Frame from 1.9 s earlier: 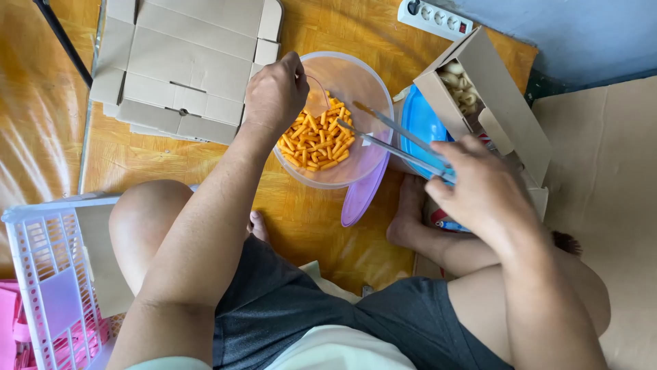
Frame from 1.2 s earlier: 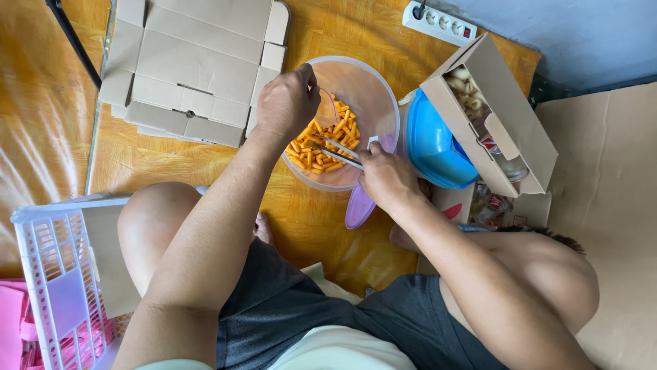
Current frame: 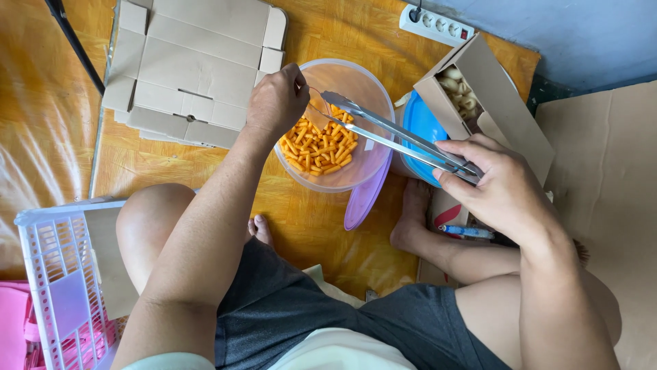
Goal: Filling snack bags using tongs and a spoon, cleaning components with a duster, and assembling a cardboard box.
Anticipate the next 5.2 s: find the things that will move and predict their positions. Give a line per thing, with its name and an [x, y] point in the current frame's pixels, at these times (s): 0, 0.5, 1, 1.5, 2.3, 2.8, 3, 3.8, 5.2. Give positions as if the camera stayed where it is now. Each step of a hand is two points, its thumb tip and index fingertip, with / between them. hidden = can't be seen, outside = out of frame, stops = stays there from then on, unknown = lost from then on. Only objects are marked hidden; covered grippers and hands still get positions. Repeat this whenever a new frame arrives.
metal tongs: [398, 137] [361, 141] [344, 138] [383, 124] [404, 124] [354, 159] [347, 157] [405, 117] [352, 138]
right hand: [441, 172]/[438, 146] [385, 167]/[386, 139] [351, 157]/[361, 145] [407, 149]/[410, 129] [443, 162]/[444, 132] [384, 170]/[375, 157] [377, 171]/[370, 160] [443, 148]/[442, 126] [367, 153]/[375, 151]

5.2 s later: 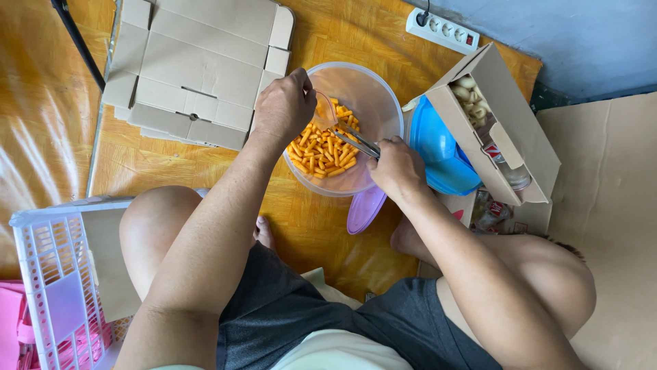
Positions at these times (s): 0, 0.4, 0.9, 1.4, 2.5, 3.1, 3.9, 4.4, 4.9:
metal tongs: [358, 142] [370, 137] [411, 140] [415, 135] [342, 154] [422, 169] [425, 133] [355, 153] [331, 143]
right hand: [373, 158]/[380, 156] [385, 155]/[388, 150] [453, 172]/[449, 150] [451, 170]/[452, 145] [374, 164]/[363, 156] [465, 187]/[448, 165] [464, 162]/[459, 137] [390, 169]/[378, 149] [365, 155]/[353, 144]

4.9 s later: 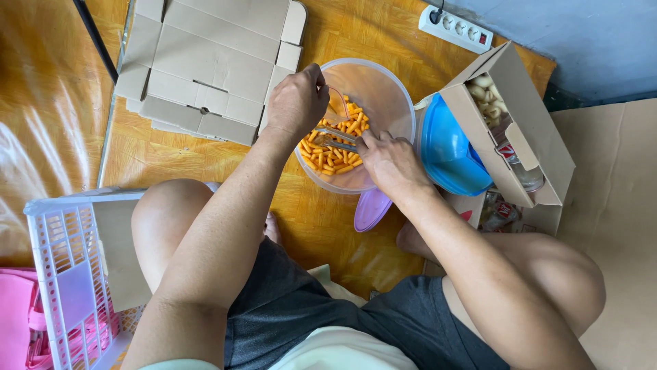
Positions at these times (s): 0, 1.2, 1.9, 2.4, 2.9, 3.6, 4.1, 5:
metal tongs: [341, 140] [429, 133] [419, 130] [382, 161] [370, 156] [378, 150] [367, 145] [371, 147]
right hand: [375, 152]/[364, 141] [470, 163]/[463, 136] [449, 154]/[449, 128] [407, 175]/[402, 159] [393, 170]/[390, 150] [396, 163]/[406, 153] [386, 160]/[393, 156] [389, 161]/[396, 164]

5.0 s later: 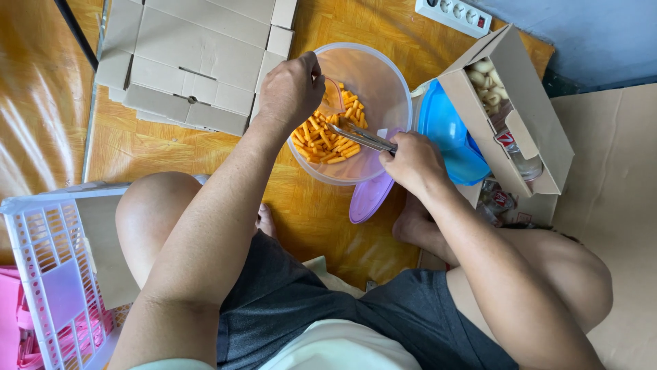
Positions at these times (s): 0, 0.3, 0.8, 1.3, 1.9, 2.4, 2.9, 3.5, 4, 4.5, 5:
metal tongs: [366, 138] [360, 132] [372, 133] [431, 117] [408, 135] [422, 122] [357, 123] [395, 120] [429, 142] [481, 136] outside
small clear zip bag: [330, 98] [329, 99] [329, 98] [327, 97] [328, 99] [332, 85] [329, 91] [328, 90] [330, 99] [343, 83] [375, 66]
left hand: [317, 75]/[312, 79] [317, 76]/[312, 78] [316, 74]/[311, 78] [314, 71]/[310, 76] [315, 75]/[310, 78] [314, 66]/[311, 74] [311, 70]/[309, 76] [310, 67]/[308, 72] [314, 74]/[311, 80] [320, 64]/[313, 69] [347, 35]/[332, 50]
right hand: [385, 152]/[393, 155] [376, 146]/[383, 141] [391, 148]/[396, 137] [470, 149]/[472, 130] [449, 166]/[450, 140] [456, 154]/[461, 128] [392, 143]/[385, 128] [421, 142]/[425, 124] [469, 178]/[468, 152] [523, 182]/[525, 152] outside

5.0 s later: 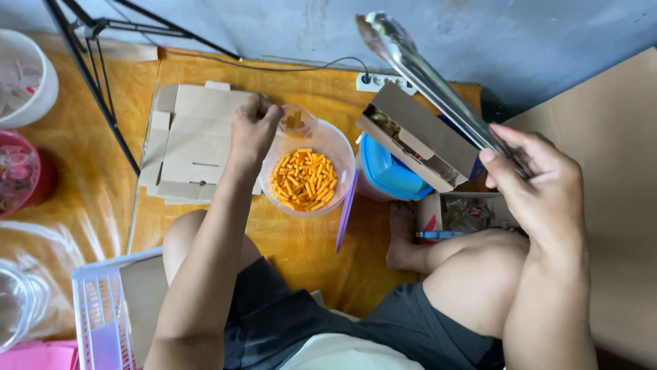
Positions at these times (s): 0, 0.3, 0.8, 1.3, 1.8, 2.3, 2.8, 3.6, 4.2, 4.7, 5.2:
metal tongs: [443, 95] [562, 156] [546, 274] hidden hidden hidden hidden hidden hidden hidden hidden
small clear zip bag: [295, 122] [307, 123] [332, 118] [358, 114] [398, 125] [373, 108] [380, 105] [359, 100] [363, 124] [400, 117] [411, 127]
left hand: [272, 110]/[264, 119] [278, 109]/[283, 110] unknown
right hand: [487, 153]/[492, 128] [565, 225]/[578, 214] [554, 314]/[563, 309] [484, 318]/[485, 318] [484, 175]/[502, 142] [366, 121]/[387, 72] [381, 127]/[402, 78] [391, 107]/[391, 110] [414, 157]/[435, 104] [443, 128]/[447, 111] [443, 129]/[447, 111]

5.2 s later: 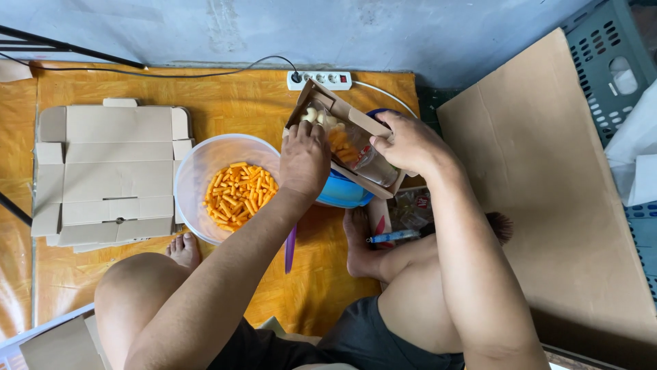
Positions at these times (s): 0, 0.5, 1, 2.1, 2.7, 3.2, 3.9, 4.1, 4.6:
small clear zip bag: [339, 143] [344, 144] [320, 144] [320, 144] [320, 144] [320, 144] hidden hidden hidden
round purple lid: [292, 236] [292, 236] [292, 236] [281, 242] [238, 183] [237, 185] [230, 185] stops
cardboard snack box with hinged lid: [351, 139] [350, 140] [350, 140] [342, 142] [338, 141] [338, 141] [343, 137] stops
left hand: [325, 142]/[317, 136] [344, 165]/[335, 156] [307, 121]/[293, 103] [259, 210]/[242, 223] [176, 181]/[175, 180] [185, 180]/[173, 178] [320, 145]/[306, 106] [327, 149]/[310, 111] [328, 149]/[312, 114]
right hand: [375, 140]/[377, 117] [372, 143]/[374, 119] [362, 162]/[369, 132] [354, 166]/[363, 132] [353, 162]/[362, 131] [355, 163]/[363, 131] [349, 166]/[355, 135] [349, 165]/[352, 130] [345, 170]/[346, 135]

